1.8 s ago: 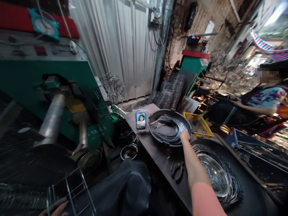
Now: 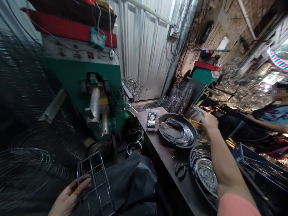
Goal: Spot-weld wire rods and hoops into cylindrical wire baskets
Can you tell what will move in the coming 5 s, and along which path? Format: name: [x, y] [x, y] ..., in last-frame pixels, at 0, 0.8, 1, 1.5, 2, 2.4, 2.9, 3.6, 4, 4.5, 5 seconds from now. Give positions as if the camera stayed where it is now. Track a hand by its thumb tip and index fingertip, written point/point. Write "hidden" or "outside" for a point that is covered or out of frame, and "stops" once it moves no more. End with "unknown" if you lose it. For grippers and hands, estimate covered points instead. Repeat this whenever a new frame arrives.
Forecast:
cylindrical wire basket: [95, 185] [93, 183] [93, 186] [97, 189] [90, 200] [83, 181] [91, 161] [91, 155] [91, 154] [92, 155] [92, 151]
U-shaped wire hoops: [198, 110] [126, 149] [123, 157] [131, 176] [122, 176] [120, 139] [114, 143] [112, 141] [112, 139] [116, 139] [114, 135]
left hand: [88, 187]/[87, 178] [70, 168]/[83, 166] [77, 167]/[88, 167] [94, 176]/[97, 172] [85, 191]/[87, 185] [78, 170]/[79, 168] [88, 150]/[89, 150] [89, 144]/[89, 145] [90, 142]/[90, 143] stops
right hand: [202, 116]/[202, 113] [143, 150]/[140, 148] [138, 156]/[136, 157] [109, 176]/[108, 174] [121, 166]/[120, 161] [128, 140]/[127, 139] [122, 134]/[121, 135] [119, 131]/[118, 133] [118, 130]/[118, 131] [127, 129]/[125, 128] [118, 135]/[118, 135]

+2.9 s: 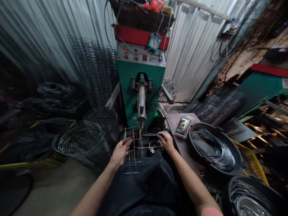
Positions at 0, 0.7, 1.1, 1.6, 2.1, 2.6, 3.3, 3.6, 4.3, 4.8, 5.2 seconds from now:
cylindrical wire basket: [133, 151] [133, 145] [133, 145] [133, 145] [134, 142] [133, 141] [133, 139] [132, 141] [139, 169] [133, 176] [126, 171]
U-shaped wire hoops: [150, 140] [148, 137] [147, 136] [151, 137] [151, 133] [146, 132] [145, 132] [147, 133] [167, 157] [152, 161] [160, 178]
left hand: [133, 141]/[132, 140] [134, 136]/[132, 136] [134, 134]/[132, 135] [134, 134]/[132, 134] [134, 133]/[132, 134] [134, 131]/[131, 132] [134, 127]/[131, 129] [133, 131]/[130, 132] [123, 207]/[125, 170] [124, 213]/[126, 187] [116, 194]/[115, 180]
right hand: [158, 135]/[157, 135] [155, 131]/[153, 132] [155, 129]/[153, 130] [163, 131]/[160, 129] [155, 135]/[154, 134] [149, 132]/[148, 132] [148, 128]/[148, 129] [150, 131]/[150, 129] [155, 144]/[149, 149] unknown

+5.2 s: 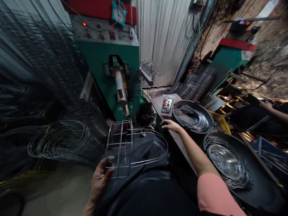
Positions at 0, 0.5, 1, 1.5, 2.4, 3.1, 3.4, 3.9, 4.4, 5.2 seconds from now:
cylindrical wire basket: [120, 149] [112, 149] [115, 144] [113, 144] [120, 141] [123, 129] [123, 128] [123, 127] [122, 126] [122, 123]
U-shaped wire hoops: [151, 147] [146, 147] [133, 135] [143, 136] [134, 130] [134, 120] [134, 118] [134, 117] [132, 117] [133, 113]
left hand: [114, 167]/[111, 159] [108, 161]/[106, 156] [113, 146]/[111, 147] [106, 150]/[108, 148] [117, 134]/[115, 136] [120, 121]/[117, 125] [120, 119]/[118, 124] [120, 118]/[118, 123] [119, 117]/[116, 121] [118, 114]/[116, 119]
right hand: [162, 127]/[161, 125] [158, 138]/[156, 135] [144, 130]/[142, 129] [159, 129]/[157, 128] [138, 125]/[138, 125] [135, 115]/[137, 116] [135, 113]/[137, 114] [138, 116]/[138, 115] [135, 116]/[137, 117] [134, 111]/[136, 113]

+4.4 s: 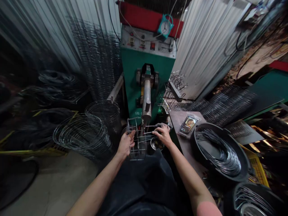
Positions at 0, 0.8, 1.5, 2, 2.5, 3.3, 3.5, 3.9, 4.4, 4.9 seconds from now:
cylindrical wire basket: [136, 140] [137, 137] [137, 138] [133, 143] [131, 179] outside outside outside [136, 214] [138, 201]
U-shaped wire hoops: [150, 132] [151, 128] [150, 129] [150, 135] [145, 143] [142, 146] [141, 146] [142, 145] [143, 143] [144, 136]
left hand: [136, 130]/[132, 133] [136, 126]/[132, 130] [137, 124]/[133, 129] [131, 134]/[129, 136] [101, 148]/[101, 138] [133, 144]/[134, 136] [132, 142]/[133, 136] [135, 140]/[137, 135] [134, 140]/[139, 135] [136, 131]/[140, 129]
right hand: [152, 131]/[154, 132] [153, 125]/[154, 128] [153, 125]/[154, 127] [157, 136]/[158, 134] [160, 144]/[158, 143] [154, 140]/[152, 140] [153, 140]/[151, 140] [153, 140]/[150, 136] [154, 141]/[148, 135] [153, 132]/[149, 129]

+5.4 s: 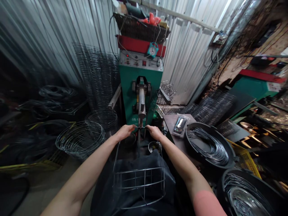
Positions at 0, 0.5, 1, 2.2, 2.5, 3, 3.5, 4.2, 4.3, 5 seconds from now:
cylindrical wire basket: [140, 186] [140, 185] [139, 186] [133, 176] [131, 176] [129, 176] [127, 175] [127, 163] [126, 161] [127, 155]
U-shaped wire hoops: [141, 134] [140, 134] [139, 134] [148, 138] [147, 141] [146, 145] [145, 150] [143, 140] [142, 139] [142, 137]
short wire rod: hidden hidden hidden hidden hidden hidden hidden [150, 139] [149, 138] [145, 133]
left hand: [135, 129]/[137, 128] [135, 129]/[137, 129] [135, 129]/[137, 129] [117, 169]/[121, 168] unknown
right hand: [148, 130]/[145, 128] [147, 129]/[145, 129] [147, 129]/[147, 130] [151, 183]/[144, 175] [219, 176]/[215, 172] [241, 212]/[240, 214] [252, 214]/outside [152, 139]/[152, 144] [151, 138]/[151, 143] [147, 133]/[147, 137]

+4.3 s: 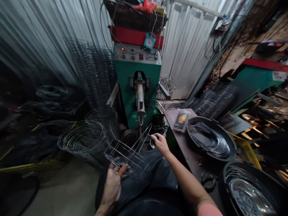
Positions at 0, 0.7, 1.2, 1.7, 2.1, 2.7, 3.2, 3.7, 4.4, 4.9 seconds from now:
cylindrical wire basket: [127, 158] [129, 152] [128, 149] [128, 148] [128, 147] [128, 146] [128, 148] [126, 155] [128, 159] [133, 156]
U-shaped wire hoops: [142, 137] [143, 134] [140, 132] [139, 131] [140, 131] [139, 129] [139, 130] [139, 133] [154, 150] [151, 139]
short wire rod: [150, 135] [146, 131] [143, 128] [141, 125] hidden hidden hidden hidden hidden hidden
left hand: [127, 165]/[119, 157] [127, 157]/[122, 151] [126, 152]/[121, 148] [127, 148]/[121, 146] [128, 148]/[122, 147] [126, 147]/[121, 146] [124, 149]/[119, 147] [125, 183]/[124, 167] [129, 170]/[123, 162] [128, 156]/[125, 156]
right hand: [151, 135]/[152, 140] [147, 130]/[148, 134] [145, 127]/[145, 131] [144, 123]/[144, 128] [143, 146]/[142, 148] [142, 144]/[140, 148] [141, 143]/[138, 148] [142, 146]/[139, 152] [241, 198]/[239, 198] [252, 206]/[244, 207]

